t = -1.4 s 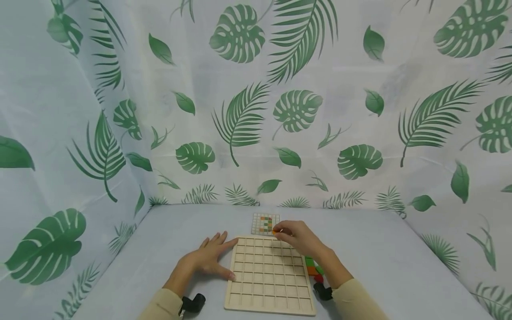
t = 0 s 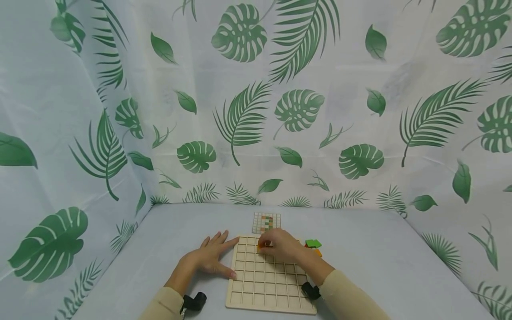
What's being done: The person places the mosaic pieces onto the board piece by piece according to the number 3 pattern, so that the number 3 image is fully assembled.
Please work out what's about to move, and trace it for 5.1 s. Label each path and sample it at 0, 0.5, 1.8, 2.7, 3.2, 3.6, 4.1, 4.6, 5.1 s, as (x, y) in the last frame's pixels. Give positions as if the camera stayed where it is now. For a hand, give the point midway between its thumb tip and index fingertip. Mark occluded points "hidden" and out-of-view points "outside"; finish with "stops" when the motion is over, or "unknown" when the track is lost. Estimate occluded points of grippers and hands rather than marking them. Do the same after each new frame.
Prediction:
right hand: (267, 249) (266, 251) (266, 251) (267, 245) (277, 224) (287, 219) (301, 217) (311, 222) (313, 227)

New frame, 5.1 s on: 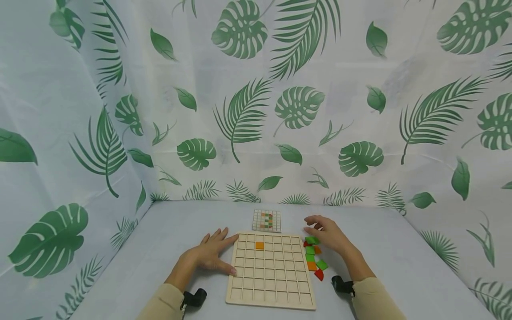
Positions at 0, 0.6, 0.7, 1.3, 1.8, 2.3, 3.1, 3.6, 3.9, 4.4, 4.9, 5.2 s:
green square tile: (310, 240) (310, 240) (308, 239) (309, 239) (309, 237) (304, 228) (290, 227) (284, 229) (281, 230) (276, 232) (271, 240) (271, 243)
right hand: (313, 224) (314, 235) (313, 238) (312, 240) (312, 239) (308, 229) (294, 228) (289, 230) (285, 232) (280, 234) (276, 242) (275, 244)

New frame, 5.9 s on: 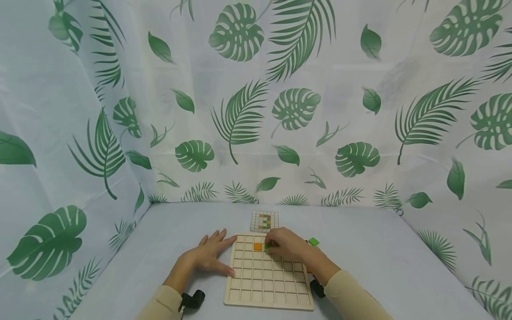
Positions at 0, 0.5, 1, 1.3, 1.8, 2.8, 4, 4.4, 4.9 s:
right hand: (274, 250) (272, 249) (272, 249) (271, 248) (271, 248) (279, 229) (296, 225) (300, 226) (305, 228)

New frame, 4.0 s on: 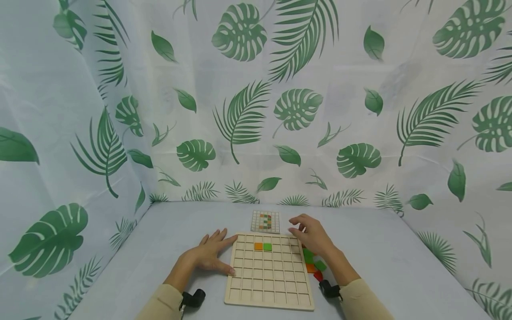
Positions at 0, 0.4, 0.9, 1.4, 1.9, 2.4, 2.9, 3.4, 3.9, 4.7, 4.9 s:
red quarter-circle tile: (306, 243) (306, 243) (306, 243) (306, 243) (304, 244) (305, 244) (305, 244) (305, 238) (301, 231) (288, 234) (286, 234)
right hand: (297, 225) (301, 227) (305, 228) (309, 233) (310, 240) (311, 242) (311, 243) (311, 240) (307, 233) (292, 235) (289, 236)

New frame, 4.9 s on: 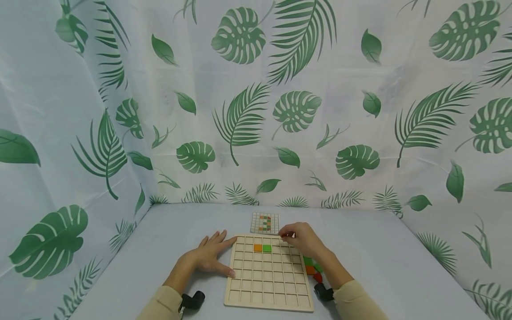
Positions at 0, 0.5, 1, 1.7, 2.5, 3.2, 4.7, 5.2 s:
red quarter-circle tile: (285, 236) (278, 241) (278, 245) (275, 249) stops
right hand: (288, 237) (284, 240) (284, 244) (281, 248) (283, 248) (283, 249) (306, 231) (312, 236)

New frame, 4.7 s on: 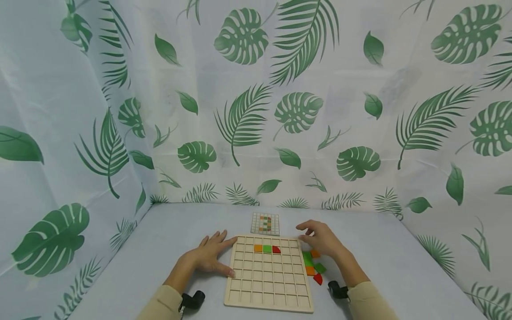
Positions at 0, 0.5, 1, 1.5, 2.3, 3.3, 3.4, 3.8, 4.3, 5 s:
green square tile: hidden hidden hidden (311, 242) (307, 238) (287, 244) (285, 245) (281, 250) (278, 255) (277, 257)
right hand: (307, 232) (313, 237) (315, 241) (317, 242) (313, 235) (295, 241) (293, 241) (287, 246) (285, 251) (284, 255)

